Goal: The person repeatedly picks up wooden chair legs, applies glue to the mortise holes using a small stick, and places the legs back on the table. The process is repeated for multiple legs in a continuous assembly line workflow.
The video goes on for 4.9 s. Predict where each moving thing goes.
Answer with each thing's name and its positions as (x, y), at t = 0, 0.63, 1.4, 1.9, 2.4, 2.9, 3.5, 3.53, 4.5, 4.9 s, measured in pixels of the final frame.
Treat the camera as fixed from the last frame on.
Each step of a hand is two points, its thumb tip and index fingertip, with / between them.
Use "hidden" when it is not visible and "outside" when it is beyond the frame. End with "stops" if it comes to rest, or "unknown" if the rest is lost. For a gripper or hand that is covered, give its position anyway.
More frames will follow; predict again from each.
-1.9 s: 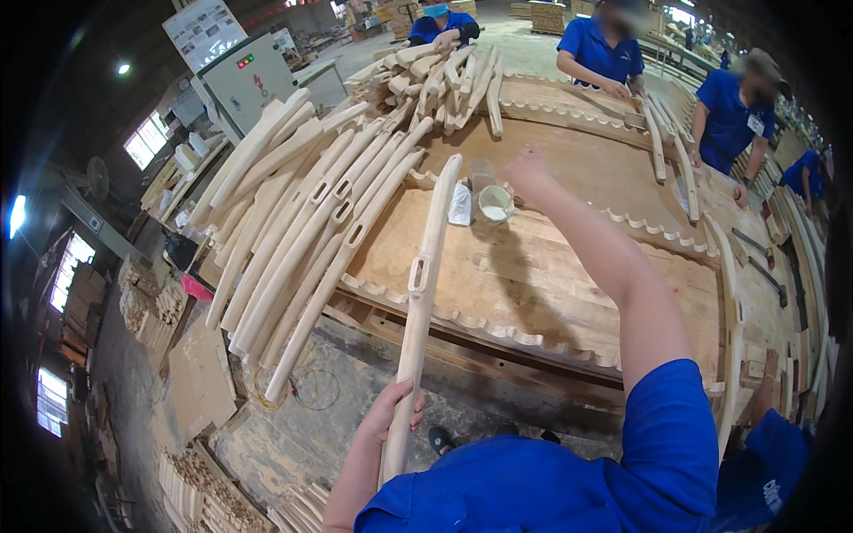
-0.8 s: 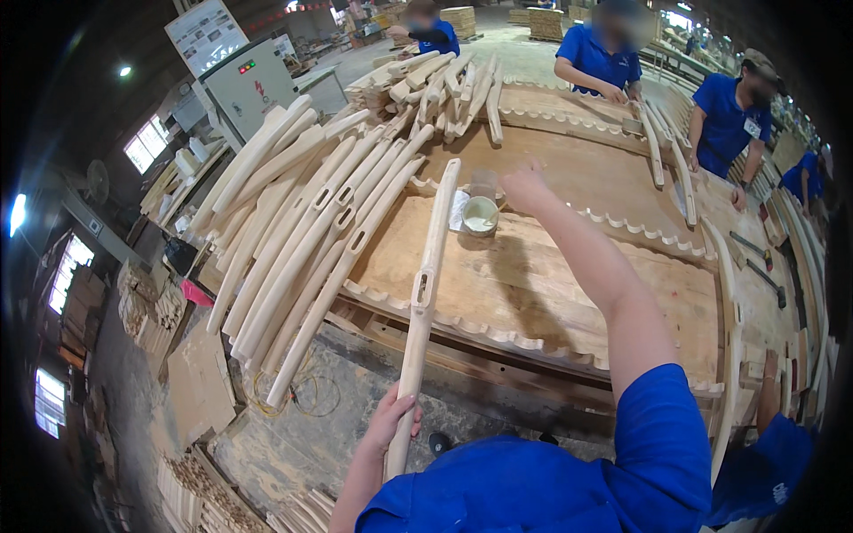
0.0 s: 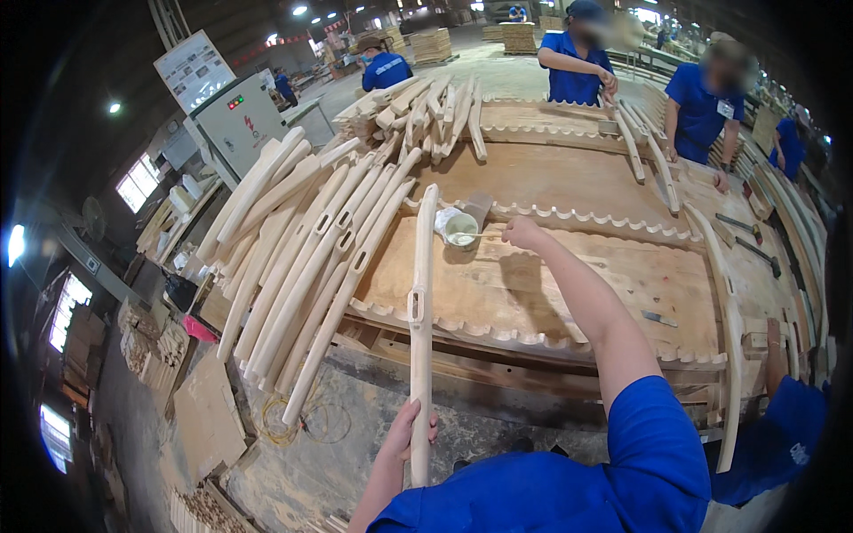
thin wooden glue stick: (488, 236) (480, 244) (470, 257) (464, 291) (457, 297) (454, 315) (453, 306) (455, 301) (419, 297) (417, 301)
left hand: (415, 400)/(427, 402) (420, 408)/(434, 406) (431, 410)/(432, 416) (434, 411)/(437, 415) (433, 411)/(435, 416) (432, 412)/(435, 416) (433, 411)/(435, 417) (435, 411)/(436, 417) (431, 412)/(429, 392) (432, 412)/(426, 389)
right hand: (501, 238)/(501, 238) (490, 249)/(493, 248) (478, 264)/(479, 261) (471, 293)/(478, 291) (468, 299)/(472, 298) (467, 314)/(471, 313) (468, 309)/(473, 308) (467, 304)/(472, 303) (437, 292)/(439, 290) (417, 286)/(422, 282)

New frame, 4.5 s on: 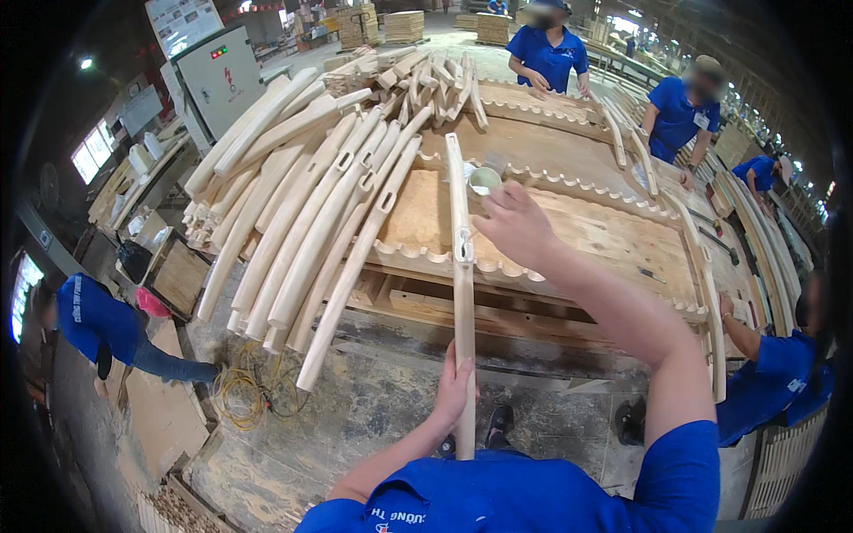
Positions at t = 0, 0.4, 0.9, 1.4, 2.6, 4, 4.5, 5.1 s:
long curved wooden chair leg: (462, 261) (468, 260) (465, 261) (461, 259) (460, 259) (679, 264) (697, 270) (695, 255)
thin wooden glue stick: (473, 231) (468, 236) (463, 227) (496, 231) (489, 250) (718, 348) (753, 396) (703, 326)
left hand: (468, 359)/(458, 340) (470, 358)/(456, 337) (467, 358)/(455, 339) (461, 358)/(452, 340) (459, 357)/(463, 355) (666, 362)/(656, 352) (700, 330)/(696, 334) (521, 249)/(518, 243)
right hand: (494, 226)/(495, 225) (471, 220)/(474, 218) (472, 207)/(474, 207) (513, 231)/(518, 230) (501, 252)/(510, 251) (716, 361)/(711, 363) (742, 411)/(738, 413) (701, 347)/(696, 344)

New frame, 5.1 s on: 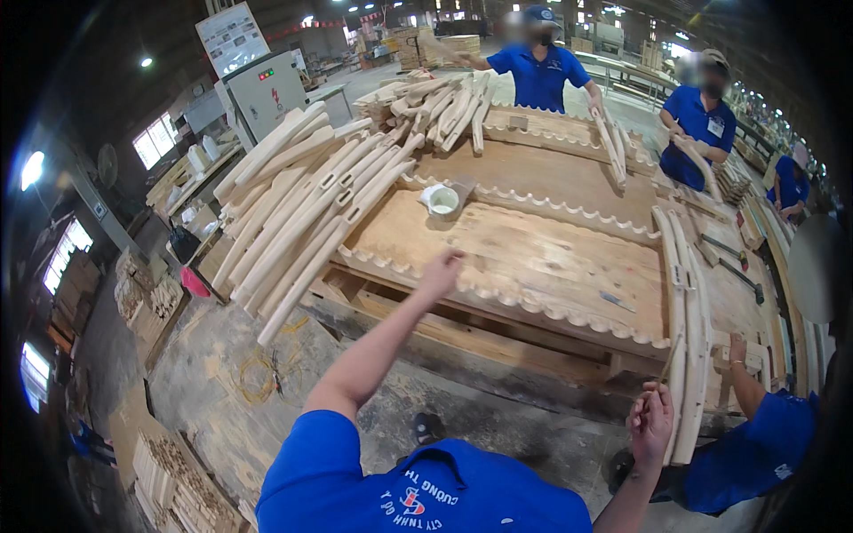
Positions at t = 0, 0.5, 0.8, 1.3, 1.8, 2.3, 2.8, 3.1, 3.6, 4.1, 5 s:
thin wooden glue stick: (665, 369) (561, 311) (583, 340) (567, 290) (525, 205) (533, 204) (518, 203) (521, 214) (530, 229) (528, 235) (521, 225)
small round glue cup: (443, 203) (443, 203) (460, 207) (494, 202) (499, 204) (510, 197) (500, 205) stops
short wooden leg with end mortise: (275, 141) (275, 141) (275, 141) (275, 141) (275, 141) (275, 141) (275, 141) (275, 141) (275, 141) (290, 147) (327, 166)
left hand: (473, 263)/(476, 258) (457, 193)/(456, 190) (477, 203)/(475, 204) (489, 197)/(486, 198) (494, 202)/(490, 197) (503, 187)/(498, 190) (493, 200)/(488, 194) (496, 202)/(490, 193) (452, 178)/(447, 177) (287, 164)/(277, 155) (331, 191)/(325, 171)
right hand: (658, 395)/(651, 390) (553, 335)/(547, 334) (569, 358)/(563, 357) (562, 309)/(555, 309) (548, 208)/(549, 209) (556, 205)/(554, 210) (534, 202)/(533, 205) (535, 206)/(536, 210) (540, 238)/(542, 239) (537, 240)/(538, 240) (531, 231)/(535, 233)

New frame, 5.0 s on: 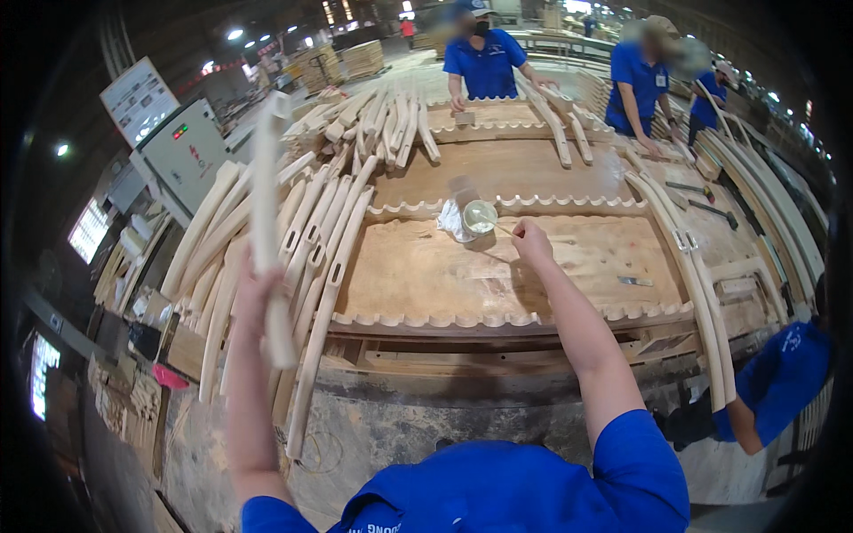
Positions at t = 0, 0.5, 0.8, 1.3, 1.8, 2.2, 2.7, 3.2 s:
thin wooden glue stick: (504, 231) (495, 219) (499, 220) (502, 225) (494, 216) (491, 220) (494, 219) (490, 211)
short wooden leg with end mortise: (268, 233) (458, 355) (483, 350) (471, 364) stops
left hand: (289, 268)/(268, 241) (472, 396)/(460, 380) (492, 398)/(480, 378) (485, 401)/(476, 383) (484, 402)/(475, 387) (488, 404)/(479, 390) stops
right hand: (517, 234)/(521, 235) (509, 220)/(510, 219) (507, 228)/(509, 228) (513, 231)/(512, 232) (512, 209)/(510, 207) (511, 214)/(508, 213) (512, 217)/(512, 217) (509, 209)/(507, 208)

